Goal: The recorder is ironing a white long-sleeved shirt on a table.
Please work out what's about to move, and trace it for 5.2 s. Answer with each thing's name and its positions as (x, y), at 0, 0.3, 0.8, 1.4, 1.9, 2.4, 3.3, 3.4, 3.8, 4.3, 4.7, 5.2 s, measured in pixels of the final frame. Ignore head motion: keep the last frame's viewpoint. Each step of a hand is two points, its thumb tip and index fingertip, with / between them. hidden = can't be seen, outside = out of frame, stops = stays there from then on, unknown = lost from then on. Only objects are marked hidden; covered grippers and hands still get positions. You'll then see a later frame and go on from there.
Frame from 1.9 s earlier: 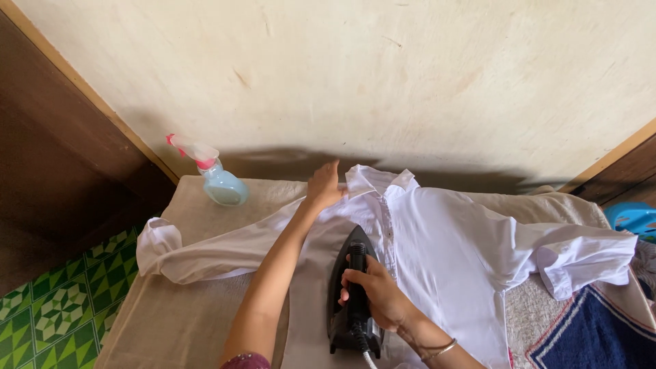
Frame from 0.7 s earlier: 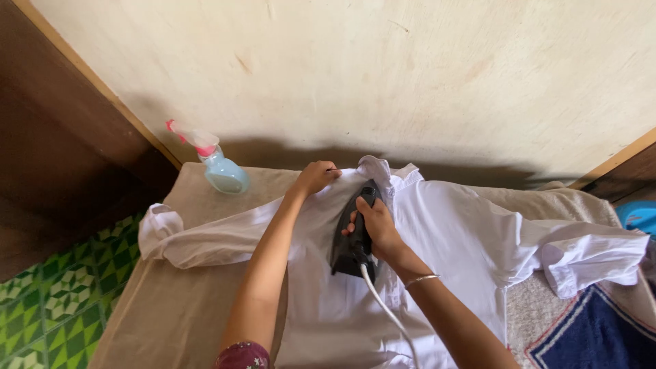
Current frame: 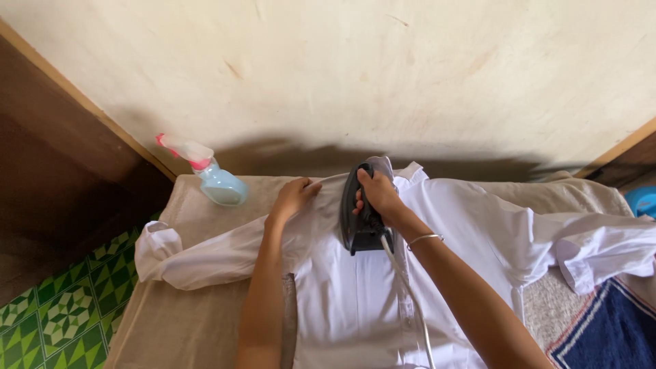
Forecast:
black clothes iron: (365, 210) (362, 225) (349, 209) (342, 209) (339, 217) (336, 267) (361, 191) (367, 190) (371, 231) (368, 274) (367, 208) (351, 216)
white long-sleeved shirt: (400, 272) (402, 276) (394, 274) (398, 270) (400, 270) (409, 257) (402, 268) (404, 268) (414, 272) (419, 264) (405, 265) (404, 270)
left hand: (319, 185)/(312, 192) (316, 181)/(313, 188) (314, 175)/(307, 186) (307, 184)/(299, 188) (302, 181)/(300, 185) stops
right hand: (360, 169)/(359, 183) (357, 188)/(353, 200) (341, 169)/(339, 183) (330, 171)/(330, 185) (331, 176)/(325, 190) (325, 227)/(319, 240) (350, 149)/(359, 169) (359, 148)/(366, 168) (367, 191)/(361, 204) (368, 234)/(357, 247) (369, 161)/(359, 176) (340, 170)/(332, 190)

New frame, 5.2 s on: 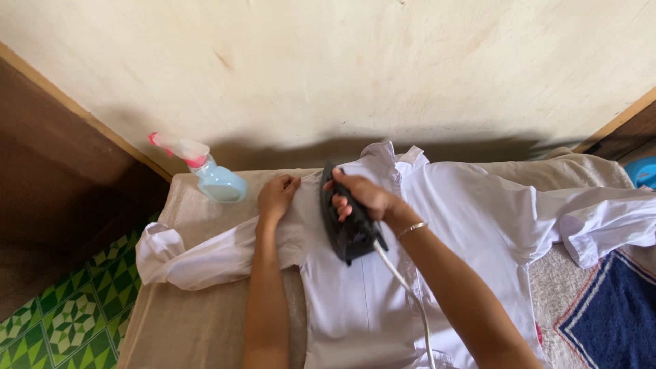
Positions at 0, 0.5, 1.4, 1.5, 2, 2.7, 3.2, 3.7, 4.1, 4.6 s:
black clothes iron: (348, 215) (333, 219) (363, 260) (365, 233) (348, 229) (347, 298) (359, 254) (348, 244) (340, 261) (454, 308)
white long-sleeved shirt: (406, 266) (412, 247) (418, 259) (418, 245) (404, 264) (406, 261) (410, 264) (403, 262) (399, 259) (375, 259)
right hand: (335, 167)/(328, 189) (321, 170)/(317, 189) (364, 217)/(358, 231) (368, 188)/(362, 201) (337, 180)/(329, 203) (346, 264)/(341, 290) (363, 209)/(356, 221) (354, 203)/(348, 218) (335, 217)/(330, 236) (435, 295)/(431, 281)

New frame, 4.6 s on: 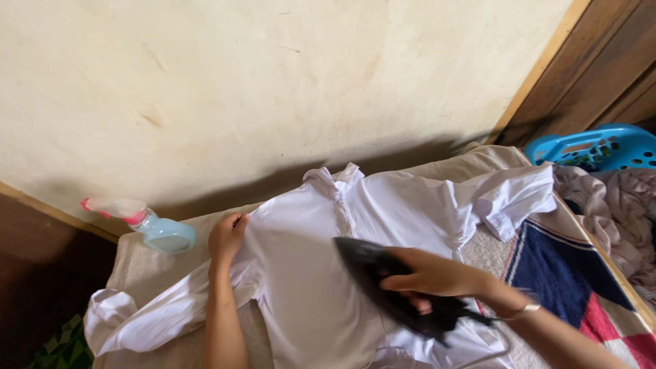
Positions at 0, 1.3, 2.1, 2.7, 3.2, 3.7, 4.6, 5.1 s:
black clothes iron: (400, 290) (603, 218) (606, 216) (601, 216) (591, 220) stops
white long-sleeved shirt: (343, 272) (370, 276) (369, 274) (338, 282) (333, 282) (336, 280) (206, 365) (208, 337)
left hand: (248, 215)/(244, 222) (240, 258)/(237, 268) (237, 264)/(240, 266) (163, 285)/(171, 284) (227, 340)/(206, 355) (271, 332)/(228, 309) (241, 321)/(243, 308) (335, 352)/(332, 286)
right hand: (387, 285)/(383, 274) (611, 236)/(610, 229) (607, 242)/(617, 238) (610, 232)/(614, 224) unknown

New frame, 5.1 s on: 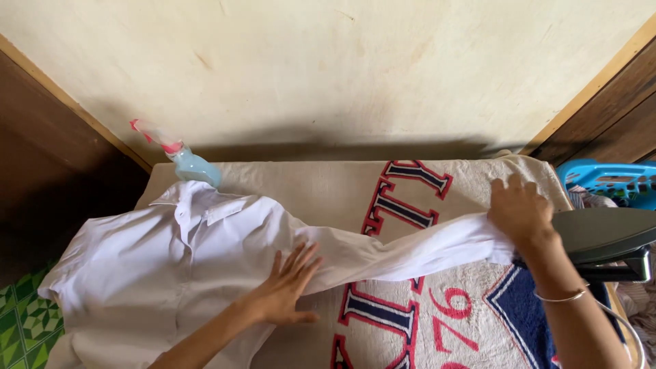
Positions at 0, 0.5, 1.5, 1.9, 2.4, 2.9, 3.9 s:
white long-sleeved shirt: (200, 275) (189, 276) (199, 266) (205, 267) (204, 263) (207, 263) (210, 264)
left hand: (311, 316)/(322, 255) (286, 214)/(284, 210) (307, 288)/(336, 253) (289, 273)/(326, 247) (309, 276)/(330, 257) (374, 264)/(381, 236) (347, 213)/(333, 207)
right hand: (501, 206)/(504, 197) (489, 235)/(483, 218) (489, 255)/(486, 243) (473, 249)/(470, 234) (475, 258)/(465, 249) (444, 224)/(473, 233) (456, 208)/(462, 215)

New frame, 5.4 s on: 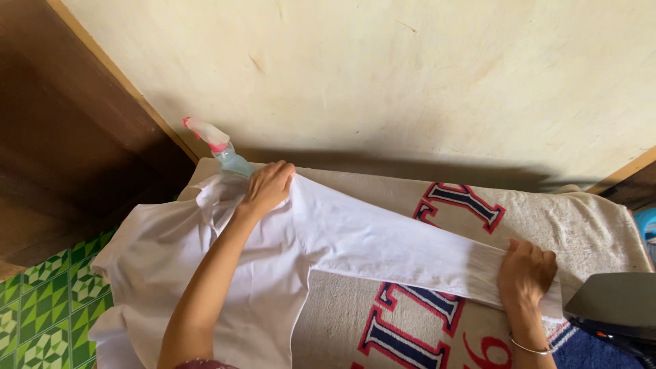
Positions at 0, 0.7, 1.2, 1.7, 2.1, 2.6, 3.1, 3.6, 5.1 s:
white long-sleeved shirt: (241, 272) (232, 266) (228, 278) (228, 278) (228, 278) (228, 278) (210, 271) (211, 255) (224, 285)
blue spray bottle with pink nozzle: (227, 157) (227, 157) (227, 157) (271, 152) (428, 235) (521, 214) stops
left hand: (289, 176)/(288, 175) (358, 273)/(357, 227) (257, 171)/(228, 165) (286, 153)/(264, 137) (422, 244)/(417, 217) (183, 182)/(191, 175) (183, 205)/(182, 197) (167, 167)/(164, 162) (113, 267)/(99, 267)
right hand: (511, 240)/(519, 254) (434, 268)/(443, 240) (469, 274)/(488, 251) (473, 267)/(492, 251) (415, 229)/(436, 195) (528, 187)/(534, 181) (438, 196)/(446, 191) (288, 169)/(294, 174) outside

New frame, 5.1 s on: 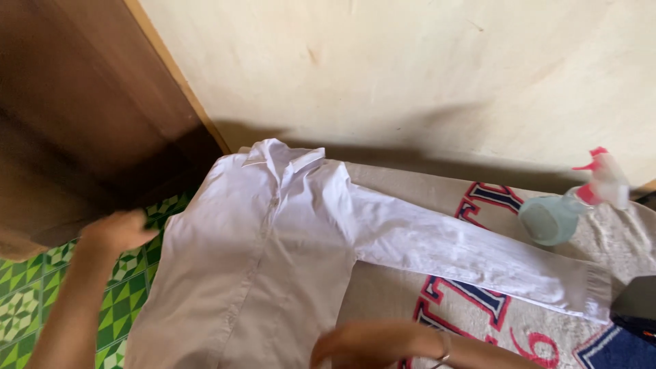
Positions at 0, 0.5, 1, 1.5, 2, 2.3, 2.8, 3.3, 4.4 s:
white long-sleeved shirt: (275, 256) (294, 239) (310, 227) (305, 230) stops
blue spray bottle with pink nozzle: (566, 208) (566, 208) (566, 208) (566, 208) (551, 227) (456, 271) (500, 313) outside (651, 226)
left hand: (157, 238)/(142, 237) (341, 170)/(342, 170) (349, 170)/(332, 165) (368, 202)/(370, 198) (341, 187)/(346, 179) (339, 180)/(334, 167) (346, 194)/(342, 183) (386, 234)/(379, 213) (380, 233)/(368, 204)
right hand: (345, 353)/(325, 346) (536, 263)/(527, 250) (563, 277)/(568, 273) (561, 222)/(629, 192) (528, 208)/(517, 173) (428, 245)/(413, 225) (465, 279)/(452, 255) (578, 340)/(583, 325) outside

